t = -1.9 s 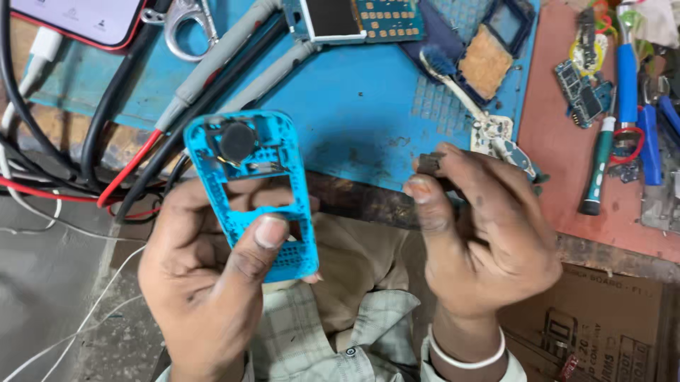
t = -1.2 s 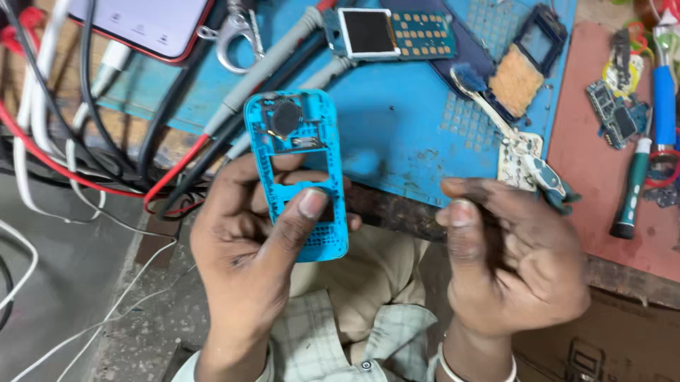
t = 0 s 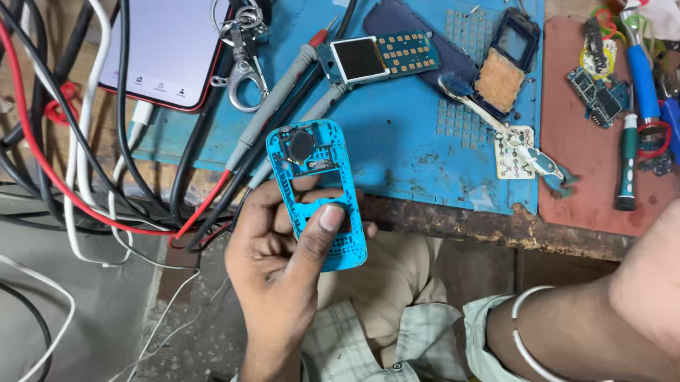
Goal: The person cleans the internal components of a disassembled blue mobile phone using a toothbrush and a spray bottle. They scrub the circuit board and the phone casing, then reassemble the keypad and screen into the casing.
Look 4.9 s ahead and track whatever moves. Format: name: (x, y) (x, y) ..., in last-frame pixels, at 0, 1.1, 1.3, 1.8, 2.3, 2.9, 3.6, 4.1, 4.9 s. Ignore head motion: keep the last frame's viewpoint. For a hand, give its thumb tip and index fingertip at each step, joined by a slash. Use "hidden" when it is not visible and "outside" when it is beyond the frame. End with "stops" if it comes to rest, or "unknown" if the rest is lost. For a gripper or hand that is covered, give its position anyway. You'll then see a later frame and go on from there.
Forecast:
blue phone casing: (317, 195) (346, 211) (353, 214) (356, 216) (354, 214) (356, 214) (355, 214) (357, 215) (357, 221)
thin razor blade: hidden hidden (419, 186) (401, 191) hidden hidden hidden hidden (454, 215)
left hand: (330, 213)/(313, 179) (351, 225)/(323, 164) (356, 231)/(317, 155) (358, 235)/(327, 158) (354, 233)/(324, 158) (357, 231)/(326, 158) (360, 231)/(325, 159) (360, 232)/(324, 158) (362, 238)/(324, 164)
right hand: (653, 180)/(664, 176) (473, 172)/(481, 163) (418, 177)/(422, 167) (402, 184)/(409, 171) (387, 215)/(393, 199) (384, 238)/(390, 222) (383, 255)/(393, 239) (378, 275)/(384, 262) (449, 220)/(468, 214)

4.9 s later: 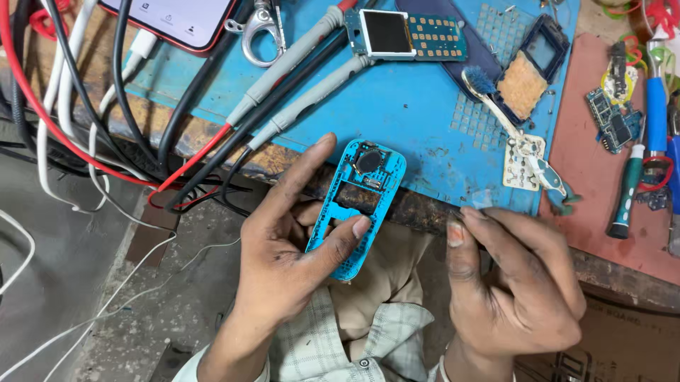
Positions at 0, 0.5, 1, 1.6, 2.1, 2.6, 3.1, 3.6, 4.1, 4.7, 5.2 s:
blue phone casing: (354, 209) (354, 209) (353, 210) (359, 234) (463, 212) (416, 223) (335, 253) (329, 250) (327, 250) (335, 246) (345, 253)
thin razor blade: (457, 213) (426, 150) (410, 139) stops
left hand: (357, 228)/(325, 142) (357, 230)/(324, 143) (355, 231)/(325, 147) (372, 261)/(301, 165) (347, 270)/(250, 180) (326, 259)/(272, 183) (297, 281)/(262, 178) (286, 277)/(248, 175) (273, 234)/(292, 162) (282, 247)/(285, 159) (300, 261)/(292, 160)
right hand: (453, 219)/(474, 215) (445, 172)/(460, 151) (462, 192)/(483, 179) (384, 309)/(423, 257) (492, 269)/(525, 258) (467, 280)/(500, 249) (395, 300)/(399, 258) (402, 313)/(416, 260) (407, 302)/(417, 266) (531, 295)/(553, 258) (450, 101)/outside

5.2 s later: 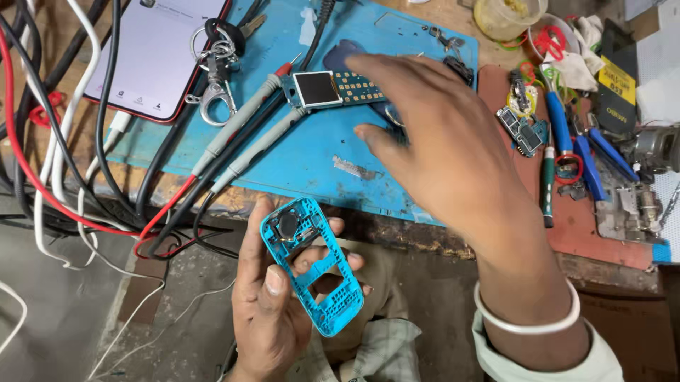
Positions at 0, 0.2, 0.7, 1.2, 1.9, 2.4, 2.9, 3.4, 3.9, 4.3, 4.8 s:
blue phone casing: (312, 266) (306, 265) (307, 260) (312, 257) (312, 259) (301, 267) (302, 274) (314, 281) (311, 279) (312, 278) (292, 278)
phone circuit board with screen: (337, 89) (331, 85) (321, 206) (314, 259) (311, 260) (310, 269) (315, 280) (326, 286) (324, 284) (323, 283) (298, 280)
left hand: (271, 272)/(265, 198) (265, 275)/(258, 200) (280, 276)/(260, 211) (287, 282)/(276, 213) (284, 283)/(273, 214) (289, 305)/(267, 233) (299, 319)/(271, 265) (306, 322)/(280, 265) (305, 321)/(280, 260) (307, 326)/(282, 264) (258, 315)/(222, 232)
right hand: (371, 138)/(364, 69) (345, 115)/(311, 42) (316, 250)/(324, 168) (308, 299)/(316, 239) (306, 309)/(316, 243) (308, 306)/(324, 253) (315, 304)/(330, 258) (321, 308)/(336, 257) (320, 304)/(334, 254) (318, 302)/(334, 254) (385, 299)/(416, 218)

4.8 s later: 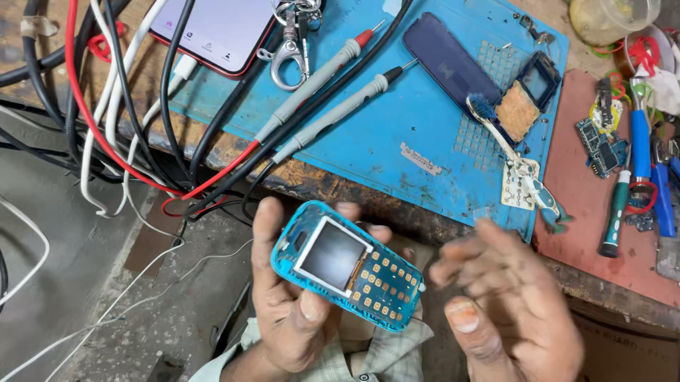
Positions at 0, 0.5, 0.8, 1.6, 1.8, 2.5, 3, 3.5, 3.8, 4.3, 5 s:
blue phone casing: (347, 266) (356, 256) (353, 256) (343, 238) (346, 234) (355, 241) (351, 256) (345, 256) (347, 253) (345, 252) (369, 213)
phone circuit board with screen: (352, 268) (356, 257) (353, 257) (341, 239) (344, 237) (352, 242) (350, 256) (344, 258) (347, 255) (346, 254) (369, 215)
toothbrush with blue bristles: (513, 158) (513, 158) (513, 158) (513, 164) (494, 160) stops
white keypad membrane: (520, 184) (520, 184) (520, 184) (520, 184) (520, 184) (563, 202) (460, 270) (421, 282) (419, 283) (416, 279) (448, 234)
left hand: (312, 301)/(273, 205) (373, 297)/(289, 201) (368, 280)/(295, 196) (360, 262)/(334, 206) (364, 262)/(341, 206) (369, 264)/(348, 203) (383, 282)/(354, 217) (391, 296)/(356, 226) (387, 293)/(358, 219) (385, 292)/(356, 217) (408, 253)/(378, 185)
right hand: (449, 304)/(482, 220) (404, 304)/(424, 248) (401, 298)/(415, 252) (542, 218)/(568, 199) (555, 209)/(566, 197) (580, 240)/(599, 237) (466, 304)/(494, 294) (432, 313)/(455, 301) (434, 317)/(467, 295) (437, 316)/(457, 294) (480, 317)/(478, 286)

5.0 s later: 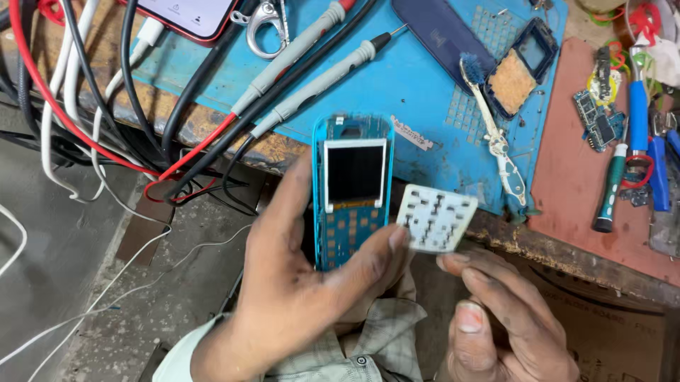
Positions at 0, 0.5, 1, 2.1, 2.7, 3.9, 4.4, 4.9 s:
blue phone casing: (353, 195) (370, 162) (351, 130) (344, 125) stops
thin razor blade: (411, 134) (411, 134) (411, 134) (409, 139) hidden (431, 144) stops
phone circuit board with screen: (354, 197) (371, 165) (354, 125) (345, 125) stops
white keypad membrane: (436, 219) (470, 190) (418, 178) (368, 162) (364, 162) (356, 154) (357, 161) (352, 172)
green and white screwdriver: (612, 187) (612, 187) (612, 187) (612, 187) (612, 187) hidden (499, 209) (456, 197)
left hand: (391, 240)/(360, 166) (411, 209)/(338, 90) (375, 153)/(327, 57) (366, 186)/(366, 160) (361, 184)/(364, 159) (368, 187)/(352, 153) (352, 174)/(358, 168) (349, 182)/(356, 173)
right hand: (469, 303)/(468, 270) (484, 224)/(520, 217) (435, 195)/(456, 179) (429, 156)/(442, 99) (416, 164)/(426, 138) (603, 214)/(627, 212) (455, 184)/(471, 160) (412, 191)/(421, 157)

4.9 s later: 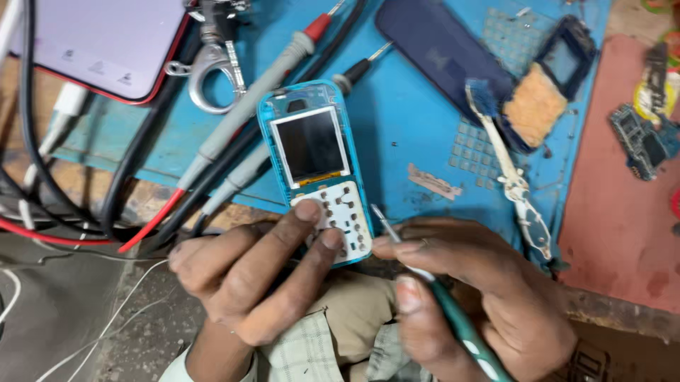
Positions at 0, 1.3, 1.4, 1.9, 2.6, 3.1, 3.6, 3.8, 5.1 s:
green and white screwdriver: (459, 322) (454, 316) (456, 315) (453, 321) (449, 322) (463, 332) (458, 335) (459, 332) (437, 325)
left hand: (331, 236)/(336, 235) (353, 252)/(343, 234) (354, 256)/(344, 232) (359, 256)/(344, 235) (357, 256)/(343, 237) (364, 259)/(344, 237) (367, 261)/(343, 235) (366, 262)/(345, 235) (355, 250)/(348, 238)
right hand: (403, 277)/(418, 229) (380, 273)/(416, 230) (376, 272)/(417, 225) (372, 274)/(410, 225) (371, 283)/(405, 227) (386, 275)/(417, 233) (381, 280)/(413, 242) (379, 272)/(414, 238) (362, 271)/(399, 222)

